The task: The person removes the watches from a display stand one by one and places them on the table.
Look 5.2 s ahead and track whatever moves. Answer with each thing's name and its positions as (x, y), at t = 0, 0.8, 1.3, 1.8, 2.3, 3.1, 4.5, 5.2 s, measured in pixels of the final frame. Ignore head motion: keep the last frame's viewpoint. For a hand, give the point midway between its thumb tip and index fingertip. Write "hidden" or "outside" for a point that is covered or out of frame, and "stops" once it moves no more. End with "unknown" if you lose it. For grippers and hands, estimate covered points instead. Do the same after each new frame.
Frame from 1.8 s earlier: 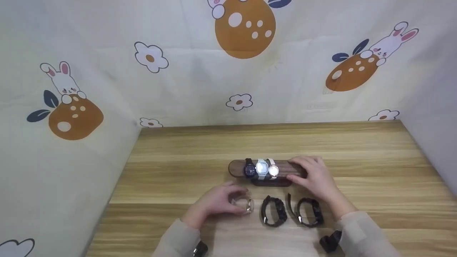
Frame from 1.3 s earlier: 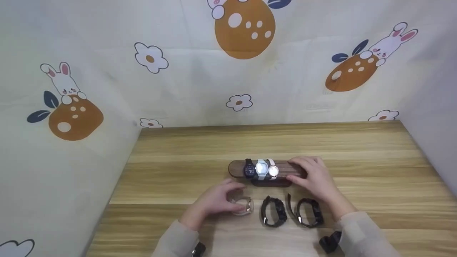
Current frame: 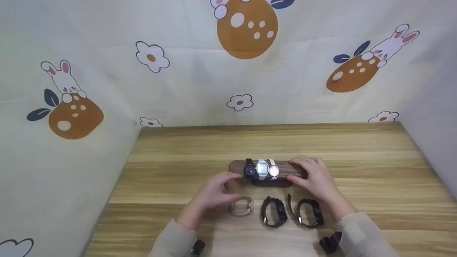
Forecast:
small black watch with dark dial: (250, 170) (250, 170) (250, 170) (250, 171) (248, 172) (239, 170) (236, 170) (232, 171)
left hand: (239, 188) (240, 174) (246, 174) (253, 174) (251, 172) (240, 171) (238, 173) (231, 173)

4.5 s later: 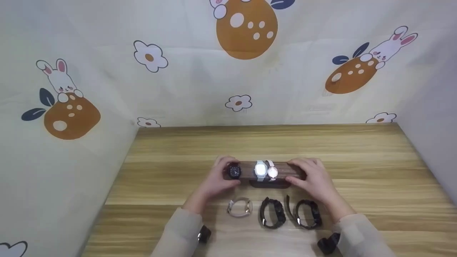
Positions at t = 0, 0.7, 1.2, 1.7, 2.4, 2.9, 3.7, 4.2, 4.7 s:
small black watch with dark dial: (234, 171) (230, 172) (225, 175) (222, 180) (225, 188) (223, 195) (222, 199) stops
left hand: (236, 174) (230, 174) (226, 177) (223, 182) (224, 191) (225, 196) (225, 203) (225, 202) (216, 185)

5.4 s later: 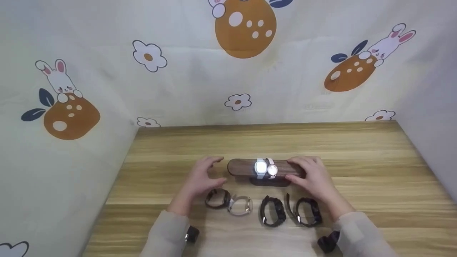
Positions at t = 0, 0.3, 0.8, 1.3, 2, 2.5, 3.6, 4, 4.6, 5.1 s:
light blue square digital watch: (261, 167) (261, 167) (261, 167) (261, 167) (260, 169) (260, 169) (260, 169) (260, 169) (259, 170) (249, 170)
left hand: (222, 171) (233, 168) (251, 173) (258, 173) (258, 170) (260, 170) (261, 171) (261, 171) (259, 172) (249, 171)

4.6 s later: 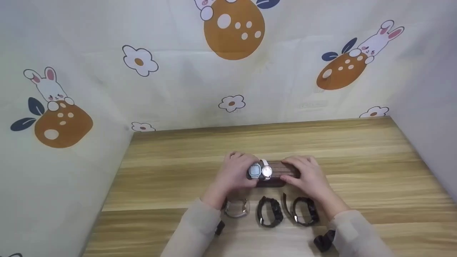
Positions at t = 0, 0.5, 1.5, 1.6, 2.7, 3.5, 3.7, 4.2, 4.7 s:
light blue square digital watch: (255, 171) (245, 171) (239, 170) (239, 170) (232, 170) (228, 170) (227, 169) (226, 170) (223, 171)
left hand: (255, 173) (244, 173) (239, 174) (239, 174) (232, 174) (227, 174) (225, 172) (223, 173) (221, 175)

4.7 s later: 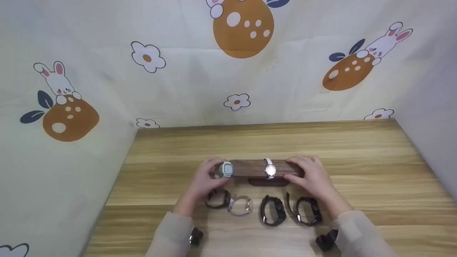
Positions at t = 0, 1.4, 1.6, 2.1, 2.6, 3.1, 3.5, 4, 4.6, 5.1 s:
light blue square digital watch: (227, 169) (220, 177) (219, 179) (216, 182) (209, 184) (204, 188) (203, 191) (201, 192) hidden hidden
left hand: (225, 172) (218, 181) (218, 182) (214, 184) (206, 186) (201, 191) (200, 193) (200, 195) (206, 176) (223, 169)

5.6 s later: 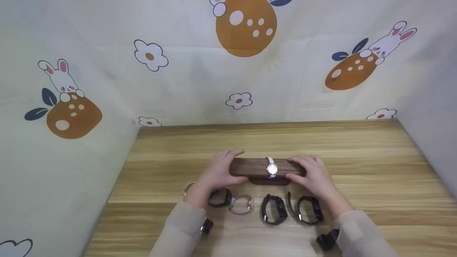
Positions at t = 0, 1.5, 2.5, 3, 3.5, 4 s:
round white watch with thin strap: (272, 168) (272, 169) (261, 168) (255, 167) (252, 168) (244, 167)
left hand: (242, 167) (272, 170) (261, 169) (254, 169) (251, 169) (243, 170)

